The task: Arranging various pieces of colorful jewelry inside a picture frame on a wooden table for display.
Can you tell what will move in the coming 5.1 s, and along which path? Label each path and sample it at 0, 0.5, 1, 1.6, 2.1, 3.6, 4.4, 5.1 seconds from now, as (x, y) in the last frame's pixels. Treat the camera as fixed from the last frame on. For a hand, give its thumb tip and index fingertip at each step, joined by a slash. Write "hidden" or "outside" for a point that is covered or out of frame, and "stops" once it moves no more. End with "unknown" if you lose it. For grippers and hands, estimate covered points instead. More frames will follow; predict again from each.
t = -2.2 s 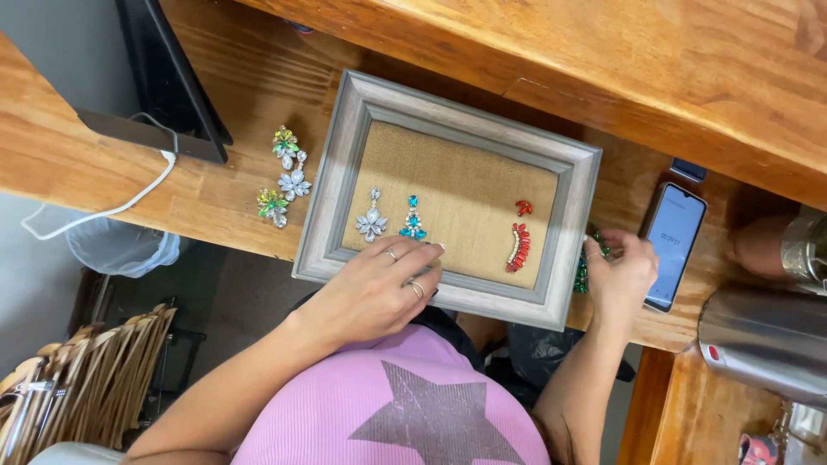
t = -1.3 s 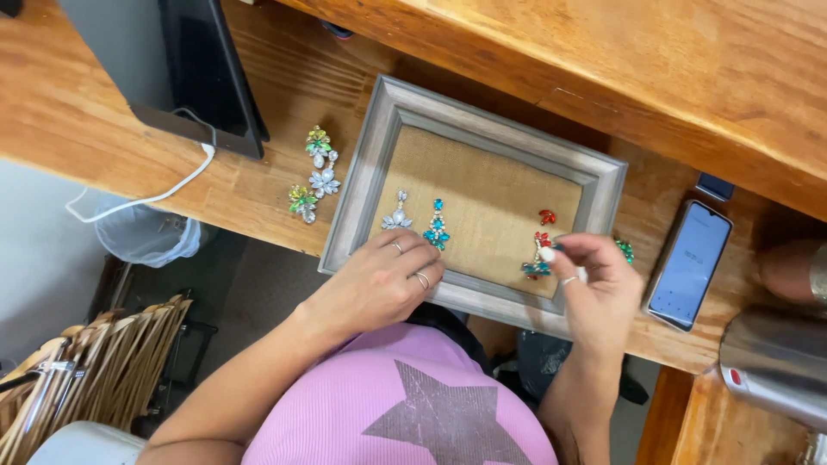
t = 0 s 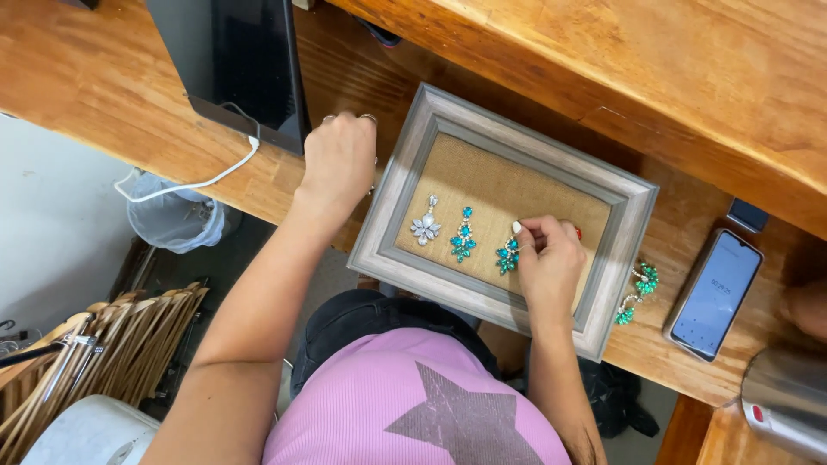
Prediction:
yellow-green crystal earring: (365, 142) (375, 139) (456, 184) (448, 170) (447, 171) (449, 164) stops
small green stud: hidden hidden hidden hidden hidden (638, 271) (554, 199) (544, 193)
left hand: (352, 151)/(361, 149) (366, 123)/(372, 121) (456, 168)/(473, 151) (450, 156)/(459, 153) (445, 156)/(450, 156) (442, 241)/(441, 241) (451, 246)/(449, 247) (445, 250)/(444, 250)
right hand: (522, 230)/(522, 226) (521, 227)/(527, 212) (534, 228)/(547, 212) (567, 239)/(579, 224) (599, 258)/(609, 249) (644, 260)/(650, 261) (550, 210)/(552, 203) (624, 213)/(631, 200)

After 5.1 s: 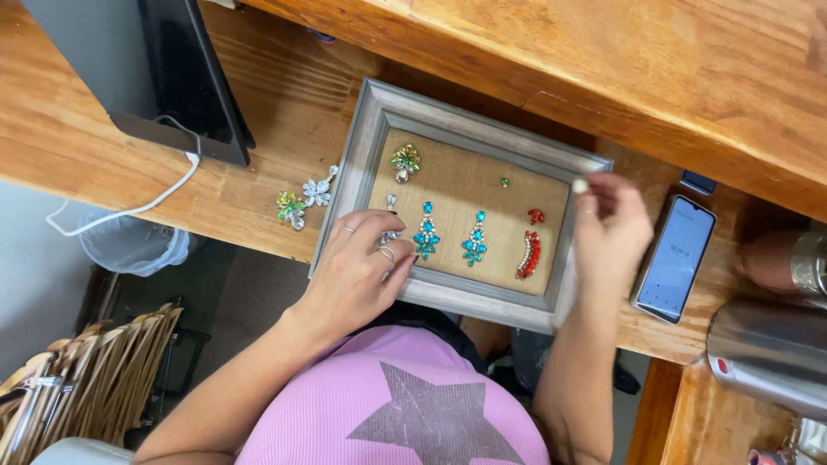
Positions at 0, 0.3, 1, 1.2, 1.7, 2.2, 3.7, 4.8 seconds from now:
green fan earring: hidden hidden (605, 247) (608, 246) (508, 211) stops
green fan earring: (593, 289) (593, 289) (593, 289) (593, 289) (593, 289) hidden (528, 240) (464, 187)
left hand: (410, 252)/(408, 252) (411, 254)/(410, 254) (411, 259)/(409, 260) (413, 262)/(409, 265) (405, 268)/(400, 267) (409, 267)/(404, 266) (442, 254)/(452, 230) (461, 197)/(458, 185)
right hand: (584, 192)/(590, 179) (607, 253)/(622, 237) (633, 242)/(635, 241) (631, 231)/(639, 229) (520, 202)/(518, 189) (556, 211)/(557, 201) (558, 238)/(550, 226) (486, 170)/(478, 168)

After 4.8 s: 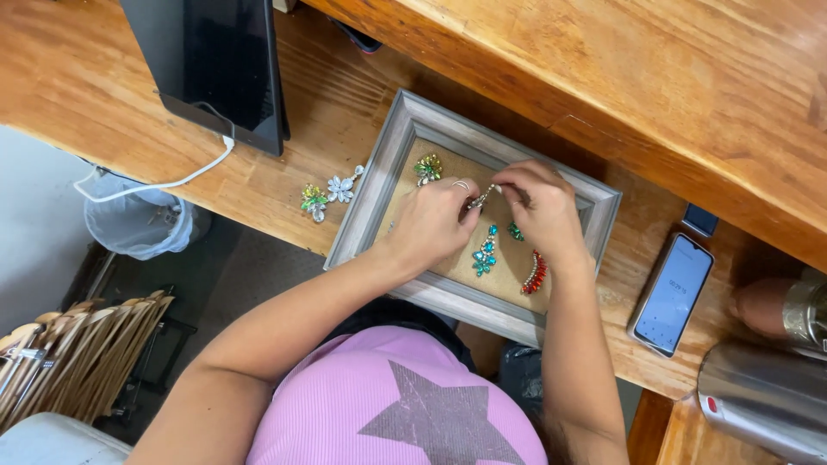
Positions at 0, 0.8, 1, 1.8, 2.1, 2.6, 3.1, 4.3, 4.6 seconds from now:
white flower earring: (341, 187) (341, 187) (341, 187) (341, 187) (346, 184) (382, 210) (429, 243) (507, 277) (505, 278)
left hand: (476, 210)/(473, 198) (482, 227)/(482, 216) (480, 235)/(486, 212) (330, 204)/(331, 182) (345, 192)/(342, 174) (359, 166)/(355, 161) (439, 222)/(443, 184) (400, 229)/(409, 203) (310, 201)/(312, 181)
right hand: (502, 187)/(495, 184) (493, 183)/(483, 180) (495, 183)/(484, 184) (477, 215)/(483, 184) (482, 209)/(482, 182) (487, 207)/(488, 173) (493, 229)/(493, 212) (517, 250)/(518, 249) (514, 249)/(515, 249)

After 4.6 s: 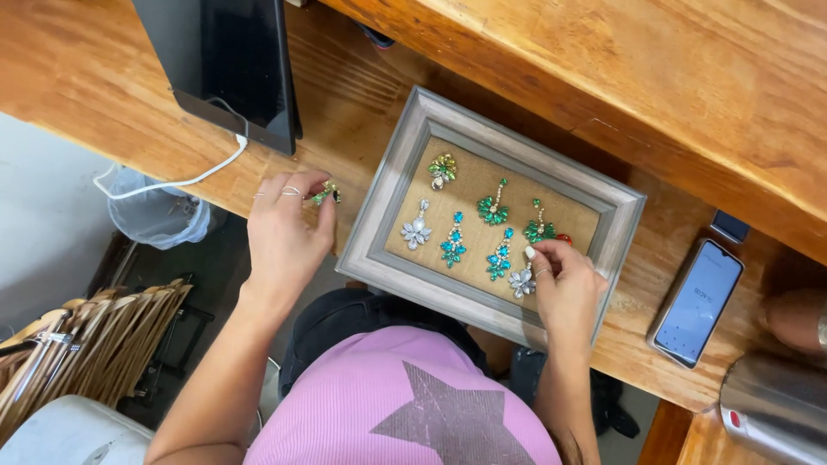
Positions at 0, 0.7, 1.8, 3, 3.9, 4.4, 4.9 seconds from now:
yellow-green crystal earring: (326, 194) (324, 187) (476, 183) (469, 190) stops
white flower earring: (416, 229) (416, 229) (416, 229) (416, 229) (381, 198) (359, 178) (347, 176)
left hand: (324, 200)/(326, 180) (329, 193)/(316, 184) (468, 188)/(465, 184) (413, 228)/(411, 213) (430, 212)/(412, 203) (365, 196)/(347, 195) (353, 187)/(333, 193)
right hand: (532, 251)/(533, 252) (543, 252)/(551, 251) (528, 264)/(530, 262) (550, 274)/(550, 276) (556, 280)/(557, 283) (553, 278)/(555, 275) (552, 267)/(554, 262)

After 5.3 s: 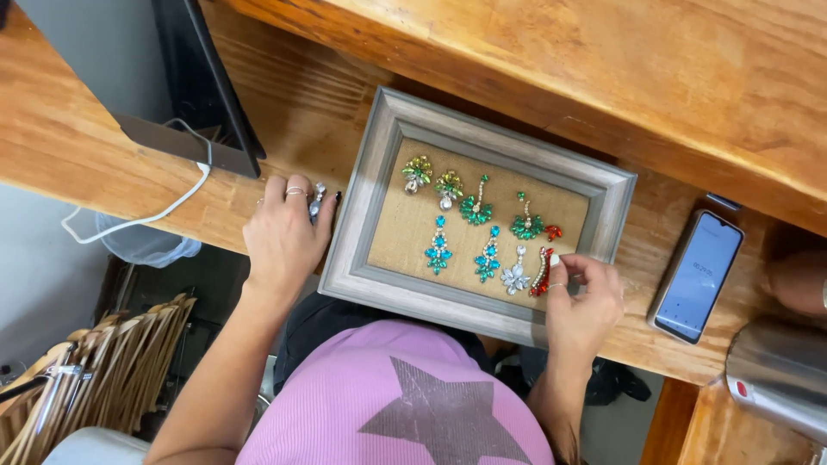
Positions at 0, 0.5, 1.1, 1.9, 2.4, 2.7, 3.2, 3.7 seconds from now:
turquoise drop earring: (438, 247) (438, 247) hidden hidden (443, 222) (437, 220) (322, 201) (331, 167)
white flower earring: (315, 201) (321, 217) (321, 217) (321, 217) (321, 217) (321, 217) hidden hidden
white flower earring: (516, 275) (516, 275) (515, 270) (589, 287) (620, 278) (633, 274) (638, 287) (638, 287)
left hand: (336, 199)/(307, 198) (350, 218)/(346, 199) (463, 239)/(453, 204) (443, 233)/(435, 209) (442, 229)/(437, 216) (436, 224)/(438, 213) (318, 183)/(316, 166) (328, 173)/(330, 167)
right hand: (560, 263)/(563, 258) (529, 256)/(533, 252) (523, 251)/(535, 254) (607, 258)/(619, 261) (626, 262)/(632, 260) (622, 260)/(628, 259) (570, 267)/(581, 260) (536, 267)/(561, 258)

